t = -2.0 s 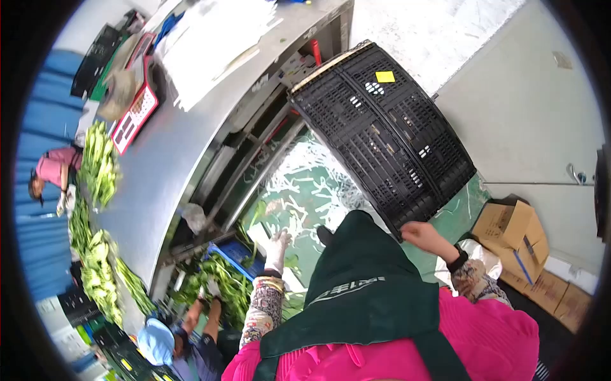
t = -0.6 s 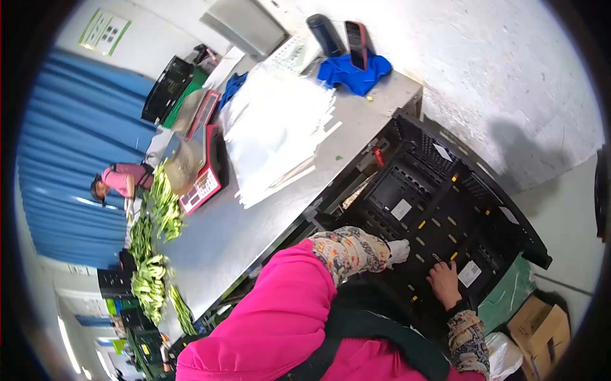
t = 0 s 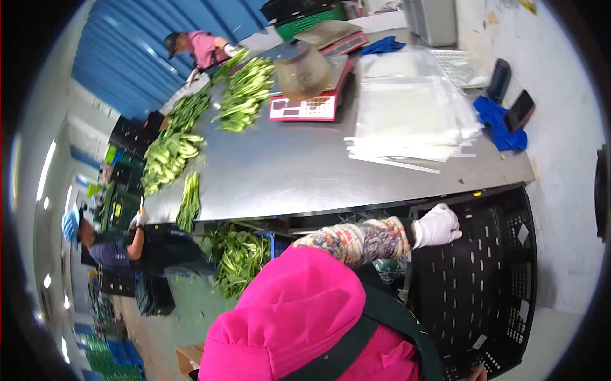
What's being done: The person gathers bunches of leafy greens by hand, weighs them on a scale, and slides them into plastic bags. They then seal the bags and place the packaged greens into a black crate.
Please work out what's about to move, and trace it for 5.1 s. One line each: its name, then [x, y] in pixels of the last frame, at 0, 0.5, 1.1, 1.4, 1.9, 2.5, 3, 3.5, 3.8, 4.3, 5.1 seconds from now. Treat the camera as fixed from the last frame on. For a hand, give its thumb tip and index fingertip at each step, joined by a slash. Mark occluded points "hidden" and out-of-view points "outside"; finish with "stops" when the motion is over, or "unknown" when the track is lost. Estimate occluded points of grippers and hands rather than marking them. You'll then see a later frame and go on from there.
black plastic crate: [468, 281] [480, 194] stops
bunch of leafy greens: [189, 202] [189, 202] [192, 195] [195, 187] [221, 159] [245, 79] [312, 77] [316, 79] [316, 79] [290, 110] [306, 166]
long leafy green stalk: hidden hidden hidden hidden hidden hidden hidden [240, 101] [254, 88] [270, 131] hidden
brown flexible sheet: [304, 72] [304, 72] [304, 72] [304, 72] [304, 72] [304, 72] [304, 72] [304, 72] [304, 72] [277, 108] [291, 163]
left hand: [456, 236]/[448, 233] [252, 180]/[233, 172] [197, 191]/[189, 189] [200, 185]/[194, 177] [225, 162]/[228, 153] [243, 69]/[248, 65] [254, 73]/[251, 69] [241, 104]/[237, 98] [232, 60]/[239, 65] [255, 107]/[265, 108] [253, 139]/[267, 142]
right hand: [482, 362]/[479, 365] [414, 301]/[414, 298] [249, 170]/[252, 171] [236, 129]/[242, 118] [237, 154]/[241, 154] [242, 93]/[252, 67] [311, 78]/[311, 62] [312, 52]/[322, 49] [319, 61]/[328, 56] [300, 97]/[295, 82] [292, 183]/[297, 155]

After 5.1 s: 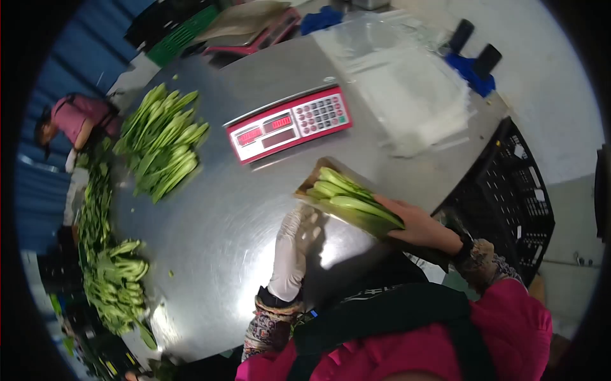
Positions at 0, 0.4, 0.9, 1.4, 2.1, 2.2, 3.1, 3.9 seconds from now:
bunch of leafy greens: [361, 202] [452, 210] [464, 178] [429, 118] [324, 228] [310, 244] [222, 206] [270, 245]
brown flexible sheet: [358, 211] [447, 218] [458, 183] [421, 123] [330, 233] [315, 249] hidden [318, 92]
clear plastic bag: hidden [415, 81] [427, 82] [457, 120] [354, 256] [344, 288] [201, 212] [313, 273]
left hand: [299, 217]/[308, 204] [423, 125]/[414, 107] [412, 110]/[411, 106] [480, 213]/[488, 200] [326, 247]/[345, 212] [299, 269]/[320, 227] [214, 228]/[181, 195] [340, 296]/[350, 301]
right hand: [391, 236]/[376, 198] [473, 250]/[475, 214] [488, 216]/[492, 184] [450, 152]/[453, 127] [380, 242]/[350, 204] [392, 270]/[355, 232] outside [379, 258]/[375, 255]

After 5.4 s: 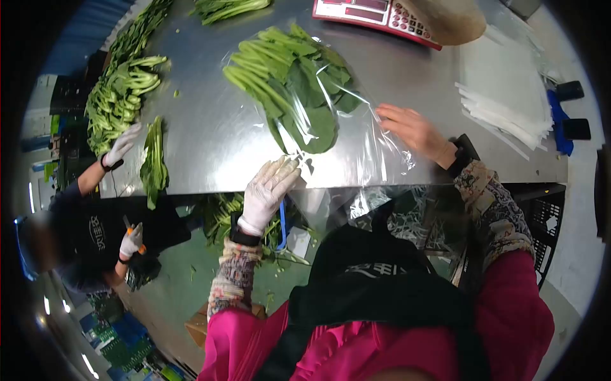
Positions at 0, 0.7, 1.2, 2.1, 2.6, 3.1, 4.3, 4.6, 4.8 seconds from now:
bunch of leafy greens: [291, 84] [269, 181] [259, 158] [586, 233] [562, 233] [571, 244] hidden hidden hidden
clear plastic bag: [320, 114] [274, 184] [260, 163] [583, 242] [564, 231] [571, 244] hidden hidden hidden
bunch of leafy greens: hidden hidden hidden hidden hidden hidden [226, 35] outside outside
left hand: [287, 182]/[293, 165] [272, 191]/[285, 199] [275, 178]/[255, 158] [443, 159]/[445, 132] [528, 213]/[528, 202] [236, 68]/[233, 68] [229, 30]/[237, 28] outside outside
right hand: [394, 131]/[383, 121] [405, 154]/[404, 166] [401, 154]/[403, 159] [572, 238]/[576, 211] [548, 261]/[550, 249] [589, 234]/[584, 228] [235, 17]/[241, 17] outside unknown

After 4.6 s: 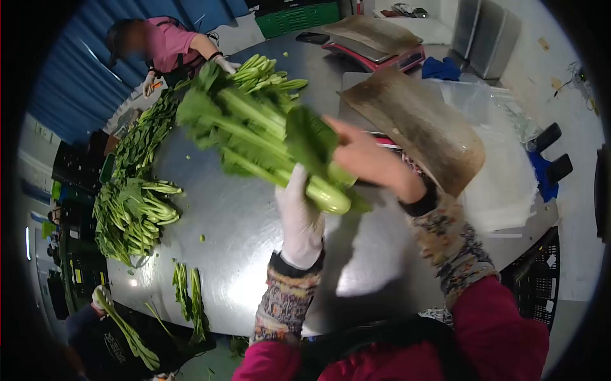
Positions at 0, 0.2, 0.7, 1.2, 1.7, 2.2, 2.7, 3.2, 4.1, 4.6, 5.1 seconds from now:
bunch of leafy greens: [267, 138] [369, 87] [395, 113] stops
small handful of leafy greens: hidden hidden hidden [332, 243] [322, 248] [269, 255] [258, 248] [246, 211] [255, 288] [261, 288] hidden
single leafy green stalk: hidden hidden [321, 149] [321, 149] [321, 149] [317, 135] [273, 150] hidden hidden hidden hidden
large pile of leafy greens: [263, 78] [263, 78] [263, 78] [263, 78] [263, 78] [263, 78] [263, 78] [257, 149] [259, 231] [259, 233] [253, 242]
left hand: [300, 162]/[303, 149] [421, 110]/[408, 96] [409, 106]/[399, 102] [337, 232]/[342, 226] [348, 250]/[344, 243] [283, 248]/[287, 246] [273, 243]/[273, 237] [269, 204]/[264, 199] [257, 287]/[255, 278] [268, 292]/[255, 294] [285, 306]/[254, 306]
right hand: [328, 149]/[311, 129] [440, 110]/[424, 77] [429, 112]/[429, 109] [461, 181]/[462, 175] [392, 264]/[385, 250] [320, 166]/[311, 153] [284, 145]/[280, 143] [238, 94]/[245, 81] [259, 194]/[268, 189] [337, 264]/[329, 238] [329, 253]/[319, 235]

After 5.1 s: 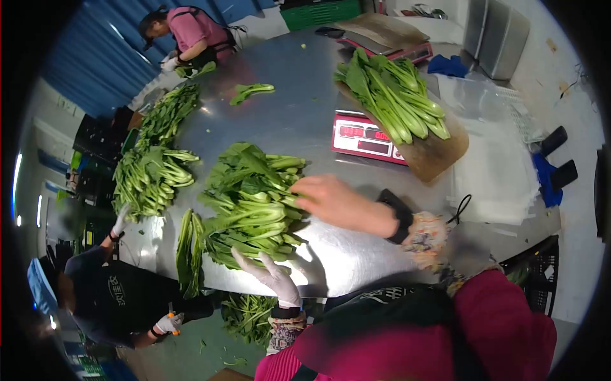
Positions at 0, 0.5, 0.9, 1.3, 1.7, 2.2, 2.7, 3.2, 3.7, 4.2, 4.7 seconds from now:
brown flexible sheet: [415, 133] [408, 134] [405, 134] [397, 138] [378, 238] [368, 256] [421, 240] [474, 272] [488, 283] [493, 237] [508, 188]
bunch of leafy greens: [391, 93] [395, 88] [394, 87] [394, 106] [399, 241] [399, 271] [436, 267] [493, 294] [512, 299] [516, 253] [532, 212]
clear plastic bag: hidden hidden hidden hidden hidden hidden hidden [503, 168] [500, 170] [516, 180] [517, 176]
left hand: [265, 250]/[239, 248] [392, 137]/[382, 131] [387, 138]/[386, 129] [364, 126]/[360, 122] [353, 227]/[349, 230] [374, 247]/[375, 238] [400, 213]/[401, 198] [481, 198]/[481, 188] [480, 183]/[480, 179] [502, 203]/[502, 199] [477, 201]/[477, 180]
right hand: [301, 198]/[297, 184] [412, 78]/[420, 77] [417, 99]/[423, 93] [417, 119]/[420, 128] [389, 277]/[393, 266] [411, 262]/[403, 252] [436, 298]/[446, 286] [470, 333]/[483, 326] [486, 339]/[498, 332] [494, 262]/[503, 258] [510, 222]/[517, 219]

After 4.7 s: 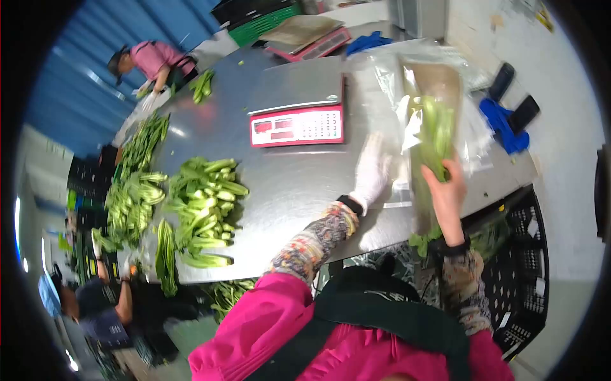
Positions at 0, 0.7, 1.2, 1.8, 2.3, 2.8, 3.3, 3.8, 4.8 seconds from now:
brown flexible sheet: [432, 138] [334, 183] [211, 238] [204, 225] [213, 184] outside [286, 99] hidden hidden
bunch of leafy greens: [434, 148] [360, 184] [246, 200] [245, 183] [280, 162] [293, 161] [281, 208] [287, 220] [288, 216]
clear plastic bag: [425, 119] [359, 198] [239, 224] [229, 207] [247, 166] [276, 130] [295, 231] [302, 253] [308, 253]
left hand: [386, 159]/[380, 138] [353, 247]/[378, 233] [215, 234]/[235, 210] [237, 246]/[191, 212] [246, 212]/[205, 163] [229, 151]/[236, 122] [264, 267]/[274, 248] [288, 298]/[295, 308] [268, 300]/[261, 291]
right hand: [426, 171]/[439, 166] [353, 236]/[366, 218] [237, 265]/[234, 235] [188, 215]/[177, 193] [212, 181]/[203, 157] unknown

